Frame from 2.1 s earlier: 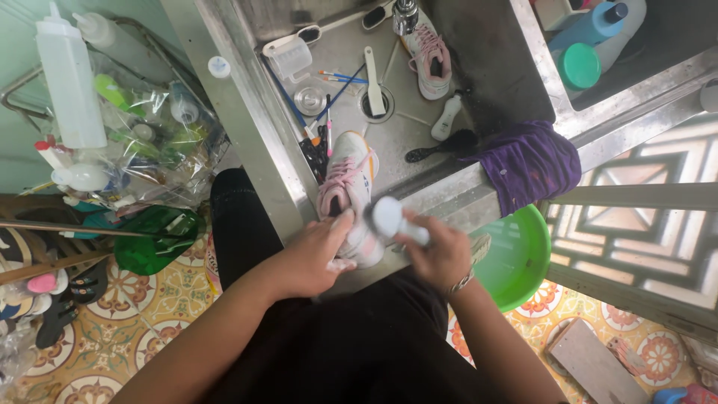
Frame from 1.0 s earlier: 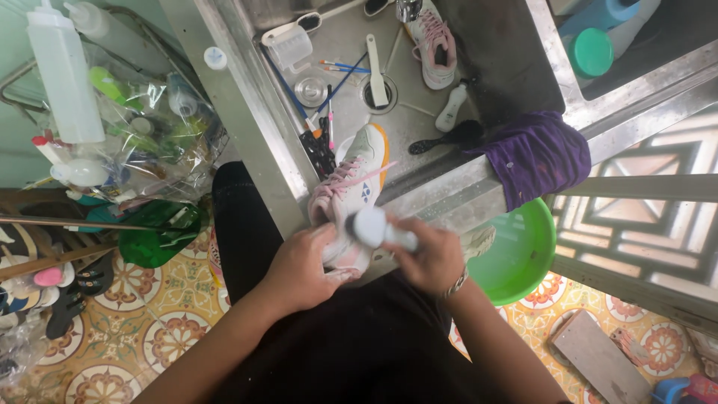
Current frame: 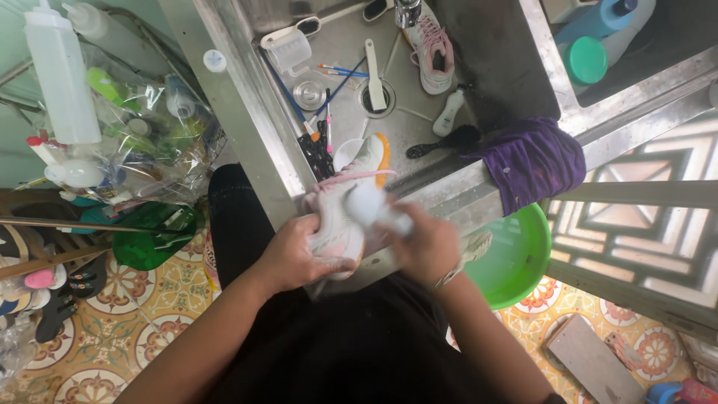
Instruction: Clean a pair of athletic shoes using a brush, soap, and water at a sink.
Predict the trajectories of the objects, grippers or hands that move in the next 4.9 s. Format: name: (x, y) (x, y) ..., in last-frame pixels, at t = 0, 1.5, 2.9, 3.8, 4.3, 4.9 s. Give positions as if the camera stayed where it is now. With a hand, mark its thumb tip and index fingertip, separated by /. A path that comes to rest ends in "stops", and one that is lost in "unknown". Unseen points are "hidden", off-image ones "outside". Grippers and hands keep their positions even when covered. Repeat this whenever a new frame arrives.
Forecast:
white sneaker with pink laces: (347, 204) (350, 211) (351, 209) (367, 221) (373, 224) (344, 213)
white round-headed scrub brush: (374, 209) (376, 203) (397, 205) (477, 195) (469, 195) (373, 232)
left hand: (351, 272)/(340, 235) (349, 264)/(345, 240) (346, 264)/(344, 241) (348, 286)/(348, 255) (351, 301)/(354, 264) (353, 265)/(349, 245)
right hand: (387, 218)/(396, 196) (397, 211)/(411, 184) (396, 232)/(398, 204) (475, 217)/(478, 209) (464, 220)/(464, 208) (381, 254)/(387, 218)

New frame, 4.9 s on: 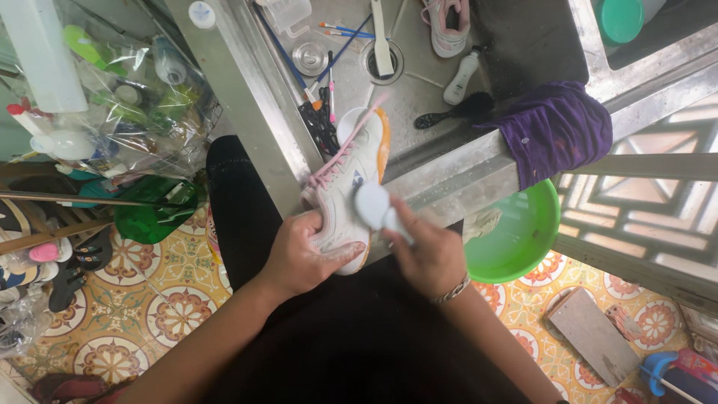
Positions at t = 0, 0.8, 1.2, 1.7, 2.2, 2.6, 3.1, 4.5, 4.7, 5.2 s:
white sneaker with pink laces: (348, 191) (346, 191) (324, 189) (325, 192) (334, 192) (345, 185) (351, 186) (361, 173) (363, 176) (360, 179)
white round-headed scrub brush: (379, 211) (425, 154) (422, 137) (418, 115) (413, 93) (359, 205) (390, 183) (371, 196) (347, 224) (385, 177)
left hand: (357, 247)/(353, 226) (347, 250)/(346, 226) (327, 240)/(325, 208) (329, 247)/(323, 214) (331, 246)/(331, 208) (345, 243)/(347, 219) (355, 239)/(356, 215) (365, 237)/(354, 202) (367, 237)/(360, 208) (367, 237)/(353, 205)
right hand: (387, 234)/(394, 196) (430, 185)/(442, 147) (377, 133)/(378, 132) (379, 127)/(384, 121) (413, 135)/(415, 97) (375, 215)/(381, 189) (389, 212)/(390, 187) (371, 226)/(373, 190) (368, 232)/(368, 196) (400, 190)/(409, 164)

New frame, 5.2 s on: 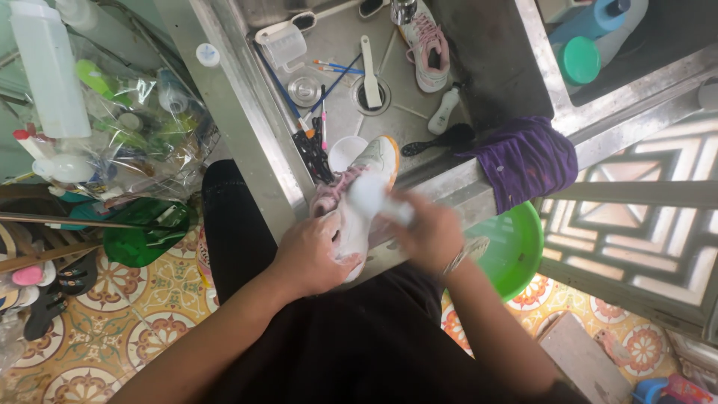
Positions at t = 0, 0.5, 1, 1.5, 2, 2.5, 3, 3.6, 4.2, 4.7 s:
white sneaker with pink laces: (352, 202) (350, 205) (352, 198) (345, 202) (349, 215) (344, 227) (341, 236) (339, 238) (297, 246) (288, 246)
white round-headed scrub brush: (376, 200) (381, 212) (348, 244) (365, 220) (404, 199) (379, 232) (392, 203) (447, 176) (346, 163) (340, 167)
left hand: (358, 256)/(346, 226) (352, 256)/(336, 209) (347, 260)/(347, 218) (344, 257)/(346, 225) (345, 268)/(345, 233) (325, 289)/(332, 280) (321, 294)/(334, 284) (310, 291)/(318, 279) (278, 290)/(253, 268) (264, 270)/(255, 258)
right hand: (389, 212)/(397, 189) (382, 241)/(381, 211) (372, 255)/(369, 226) (382, 228)/(393, 206) (400, 227)/(406, 201) (388, 249)/(393, 222) (403, 217)/(418, 195) (441, 198)/(456, 184) (362, 162)/(363, 157) (355, 165)/(358, 155)

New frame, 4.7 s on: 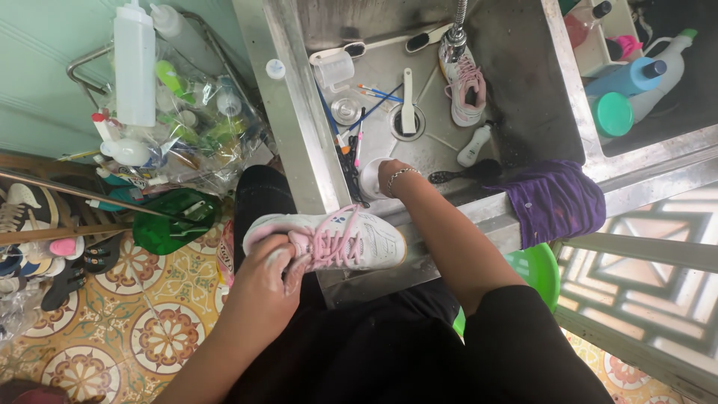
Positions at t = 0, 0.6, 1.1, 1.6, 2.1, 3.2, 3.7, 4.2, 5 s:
white sneaker with pink laces: (329, 241) (328, 238) (343, 217) (376, 202) (390, 198) (385, 203) (390, 206) (389, 206) (370, 197)
white round-headed scrub brush: (371, 182) (400, 169) (445, 144) (404, 209) (383, 232) (427, 198) (428, 212) (395, 249) (443, 189)
left hand: (304, 260)/(297, 248) (306, 245)/(316, 237) (269, 212)/(317, 252) (305, 178)/(389, 191) (306, 190)/(376, 185) (303, 194)/(385, 189) (311, 200)/(384, 190) (331, 221)/(390, 213) (277, 196)/(373, 181)
right hand: (387, 182)/(390, 173) (415, 186)/(400, 163) (449, 171)/(450, 143) (407, 229)/(416, 206) (379, 259)/(384, 233) (426, 222)/(434, 196) (427, 233)/(436, 210) (394, 275)/(399, 245) (437, 212)/(450, 189)

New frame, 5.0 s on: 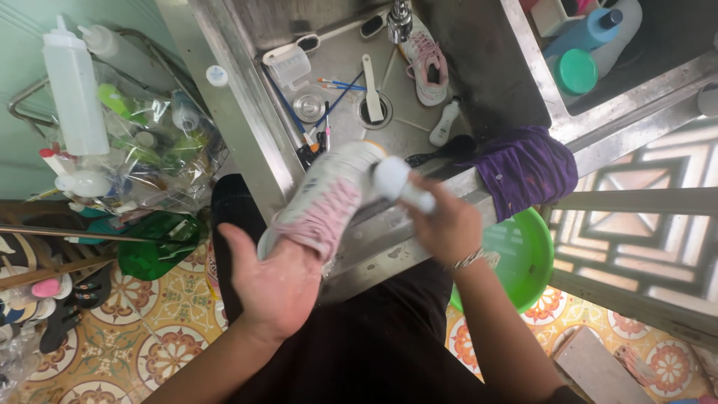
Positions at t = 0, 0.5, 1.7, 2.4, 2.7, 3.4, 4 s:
white sneaker with pink laces: (325, 204) (298, 211) (290, 227) (268, 247) (277, 242) (263, 238) (259, 228)
white round-headed scrub brush: (401, 184) hidden hidden (356, 181) stops
left hand: (224, 221)/(329, 187) (239, 253)/(288, 218) (266, 250)/(256, 246) (290, 286)/(298, 297) (266, 271)/(272, 277) (257, 237)/(263, 230) (281, 254)/(271, 246)
right hand: (403, 206)/(413, 181) (369, 180)/(369, 175) (316, 197)/(308, 166) (307, 275)/(299, 284) (353, 235)/(346, 247) (304, 214)/(290, 200) (303, 225)/(299, 205)

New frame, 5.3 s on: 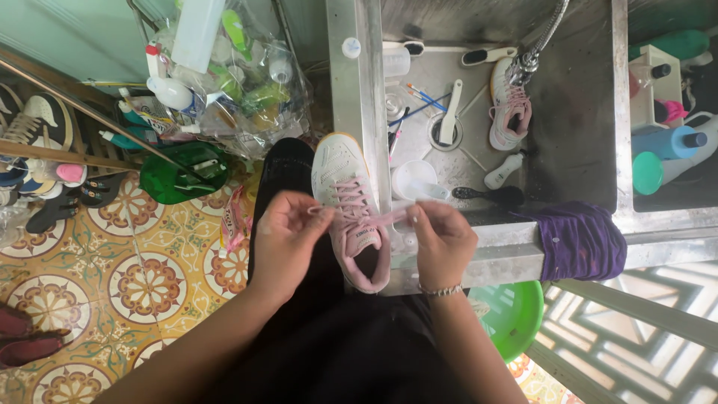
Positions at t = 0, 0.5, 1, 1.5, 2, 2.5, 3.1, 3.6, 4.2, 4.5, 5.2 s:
white sneaker with pink laces: (351, 213) (351, 205) (358, 202) (349, 203) (344, 198) (344, 193) (351, 195) (342, 193) (331, 198) (331, 195) (336, 193)
left hand: (325, 210)/(324, 213) (352, 207)/(347, 204) (385, 287)/(392, 281) (376, 269)/(379, 258) (362, 266)/(370, 246) (349, 281)/(367, 239) (355, 276)/(370, 252) (349, 281)/(367, 244) (359, 285)/(375, 241) (360, 282)/(372, 241) (351, 284)/(368, 247)
right hand: (414, 210)/(417, 207) (383, 255)/(386, 242) (403, 236)/(401, 222) (401, 238)/(402, 225) (392, 257)/(401, 224) (397, 253)/(404, 221) (386, 261)/(394, 220) (398, 255)/(400, 218) (390, 256)/(394, 215) (395, 252)/(396, 218) (393, 255)/(393, 222)

